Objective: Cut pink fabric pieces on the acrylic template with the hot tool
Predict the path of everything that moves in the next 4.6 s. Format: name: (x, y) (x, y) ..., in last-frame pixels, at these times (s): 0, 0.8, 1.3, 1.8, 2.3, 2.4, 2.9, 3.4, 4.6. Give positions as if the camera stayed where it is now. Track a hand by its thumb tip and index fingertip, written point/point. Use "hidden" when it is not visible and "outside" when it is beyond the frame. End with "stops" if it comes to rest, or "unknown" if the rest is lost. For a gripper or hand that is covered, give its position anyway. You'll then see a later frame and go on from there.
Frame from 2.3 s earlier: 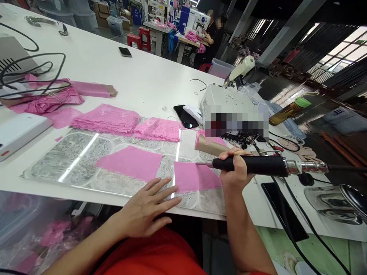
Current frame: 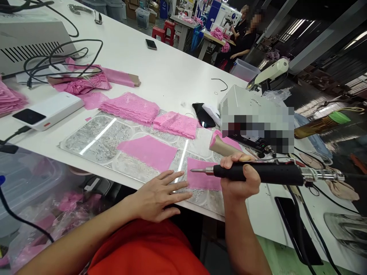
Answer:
black-handled hot cutting tool: (268, 173) (264, 174) (319, 196) (329, 228) (283, 227) stops
pink lace fabric piece: (204, 175) (204, 175) (204, 175) (200, 165) (179, 150) (169, 149) (158, 149) (153, 153) (179, 123)
left hand: (180, 211)/(191, 196) (179, 210)/(192, 196) (178, 204)/(192, 199) (229, 187)/(229, 186) (167, 131)/(168, 133) (150, 133)/(149, 133) (124, 143)/(128, 143) (119, 154)/(126, 149) (172, 126)/(172, 125)
right hand: (242, 167)/(239, 162) (237, 169)/(234, 166) (290, 176)/(285, 171) (312, 203)/(313, 206) (239, 218)/(238, 210) (217, 212)/(216, 203) (171, 167)/(168, 168) (163, 172)/(160, 173) (210, 139)/(207, 138)

